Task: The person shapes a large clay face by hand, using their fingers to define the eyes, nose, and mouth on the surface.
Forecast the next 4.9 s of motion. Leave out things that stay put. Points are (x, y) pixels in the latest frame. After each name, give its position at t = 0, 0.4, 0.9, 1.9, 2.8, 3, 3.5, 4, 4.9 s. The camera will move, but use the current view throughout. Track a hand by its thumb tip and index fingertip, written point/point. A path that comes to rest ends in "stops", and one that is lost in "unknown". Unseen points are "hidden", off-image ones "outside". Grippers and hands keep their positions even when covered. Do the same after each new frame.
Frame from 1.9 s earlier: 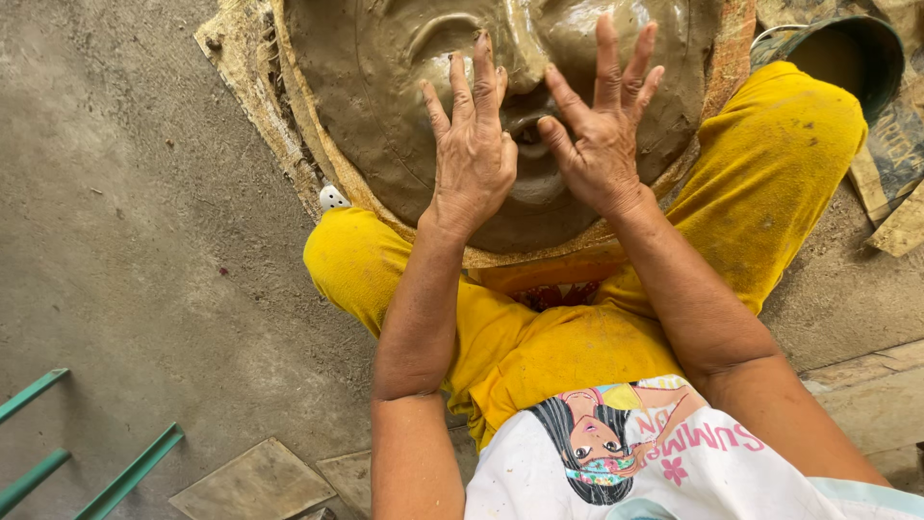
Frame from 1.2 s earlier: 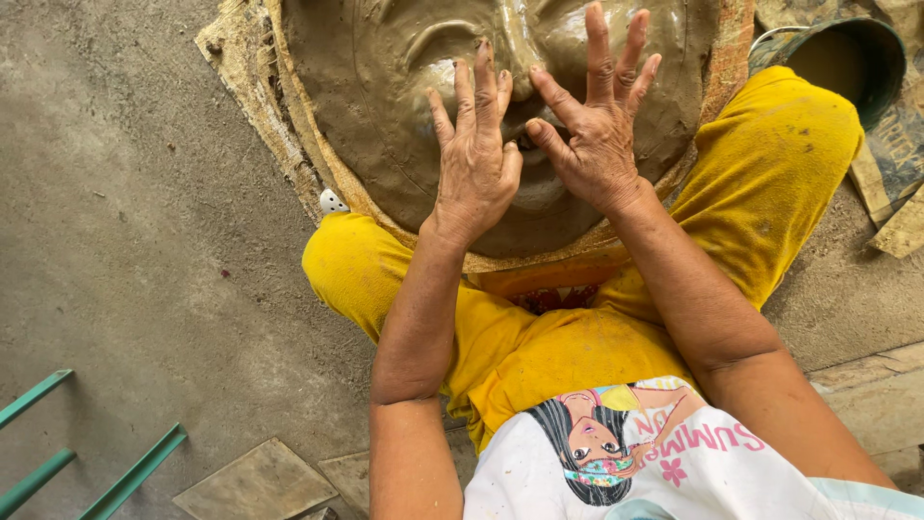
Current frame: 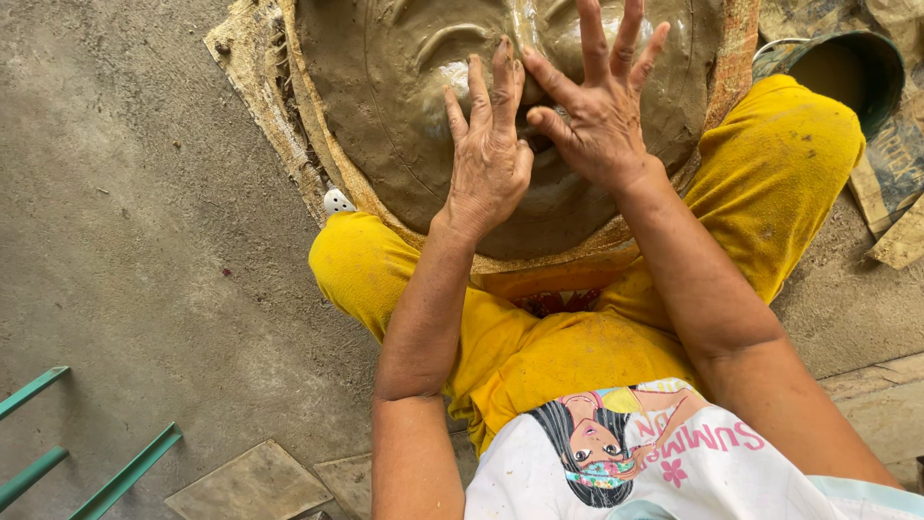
left hand: (515, 145)/(506, 56) (535, 132)/(502, 60) (524, 85)/(498, 1) (530, 188)/(501, 99) (436, 160)/(377, 108) (446, 131)/(396, 81) (439, 133)/(396, 85) (426, 136)/(382, 88) (421, 139)/(380, 95)
right hand: (539, 123)/(532, 67) (539, 131)/(532, 81) (536, 63)/(533, 15) (551, 155)/(543, 91) (593, 102)/(555, 117) (587, 107)/(564, 117) (577, 114)/(546, 119) (581, 95)/(554, 109) (608, 97)/(572, 114)

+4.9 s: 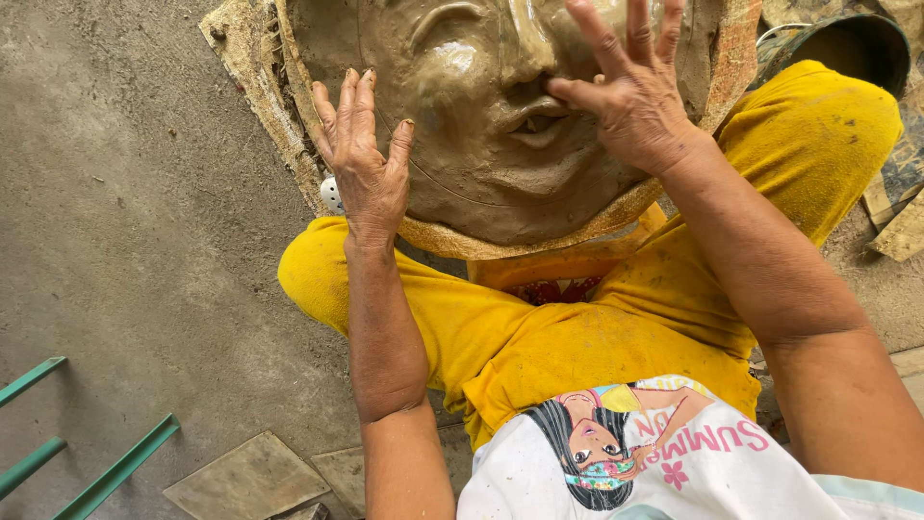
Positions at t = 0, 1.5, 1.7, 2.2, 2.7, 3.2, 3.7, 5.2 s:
left hand: (413, 123)/(371, 76) (412, 122)/(371, 75) (411, 121)/(371, 74) (407, 118)/(350, 69) (387, 116)/(326, 75) (394, 125)/(335, 81) (373, 117)/(306, 81) (395, 114)/(326, 76)
right hand: (605, 81)/(569, 98) (573, 56)/(575, 51) (586, 71)/(579, 68) (552, 118)/(553, 124) (484, 146)/(524, 88) (480, 140)/(532, 83) (477, 148)/(535, 73) (529, 117)/(556, 72)

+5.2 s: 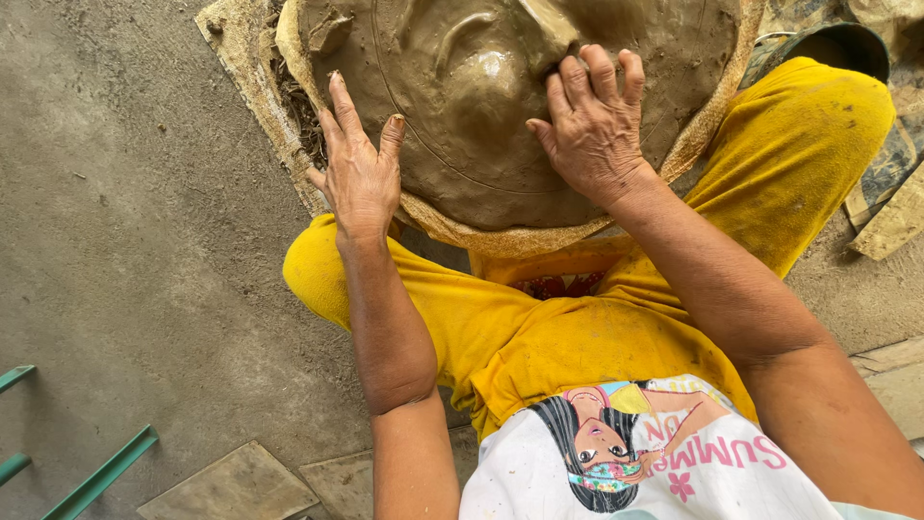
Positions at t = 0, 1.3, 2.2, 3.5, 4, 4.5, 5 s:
left hand: (403, 116)/(332, 76) (400, 123)/(328, 84) (394, 110)/(317, 74) (390, 112)/(314, 83) (386, 119)/(318, 95) (394, 109)/(321, 77) (450, 130)/(370, 79)
right hand: (536, 119)/(563, 75) (567, 57)/(558, 56) (546, 55)/(546, 35) (624, 80)/(592, 66) (601, 91)/(597, 93) (570, 118)/(580, 74) (603, 103)/(588, 85)

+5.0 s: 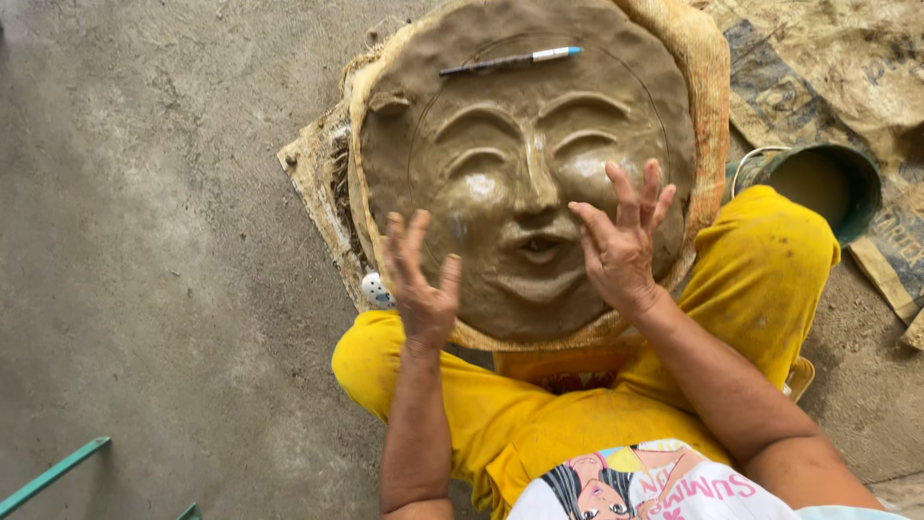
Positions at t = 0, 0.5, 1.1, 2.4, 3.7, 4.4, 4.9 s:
left hand: (453, 250)/(389, 217) (513, 257)/(473, 187) (518, 261)/(492, 189) (519, 263)/(510, 191) (535, 256)/(512, 197) (540, 263)/(515, 206) (548, 269)/(522, 211)
right hand: (586, 226)/(571, 212) (564, 239)/(557, 211) (565, 235)/(546, 211) (565, 247)/(541, 216) (534, 250)/(537, 214) (543, 258)/(537, 223) (540, 261)/(536, 223)

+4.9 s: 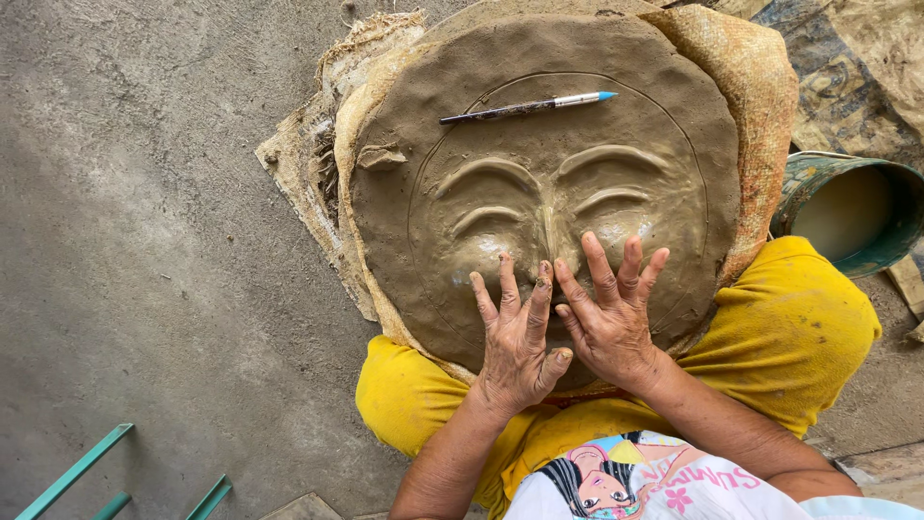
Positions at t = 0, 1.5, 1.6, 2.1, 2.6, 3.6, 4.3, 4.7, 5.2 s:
left hand: (572, 353)/(543, 273) (568, 366)/(535, 278) (568, 359)/(527, 265) (580, 371)/(546, 265) (586, 352)/(547, 251) (534, 325)/(490, 235) (575, 369)/(548, 281) (585, 321)/(536, 230) (588, 306)/(540, 214)
right hand: (560, 305)/(557, 265) (572, 305)/(587, 247) (565, 305)/(581, 243) (562, 319)/(567, 251) (566, 312)/(567, 245) (562, 264)/(552, 208) (573, 318)/(566, 260) (542, 273)/(566, 195) (549, 275)/(566, 198)

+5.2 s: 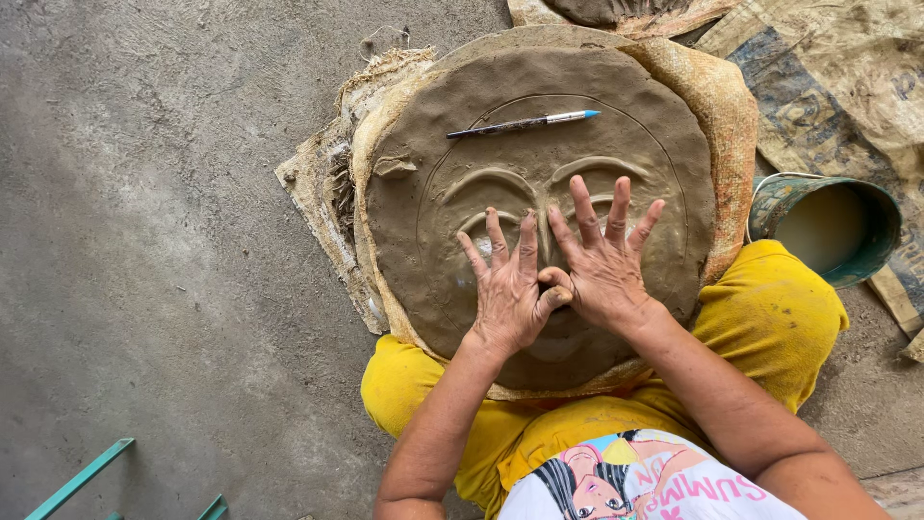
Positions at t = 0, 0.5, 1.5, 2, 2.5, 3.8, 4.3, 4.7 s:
left hand: (571, 297)/(526, 216) (551, 330)/(518, 249) (572, 356)/(530, 276) (459, 309)/(400, 257) (480, 310)/(430, 254) (533, 284)/(520, 253) (534, 275)/(539, 250) (538, 275)/(535, 247)
right hand: (537, 275)/(551, 209) (570, 303)/(577, 258) (553, 334)/(558, 270) (570, 270)/(564, 274) (574, 266)/(576, 271) (585, 276)/(577, 264) stops

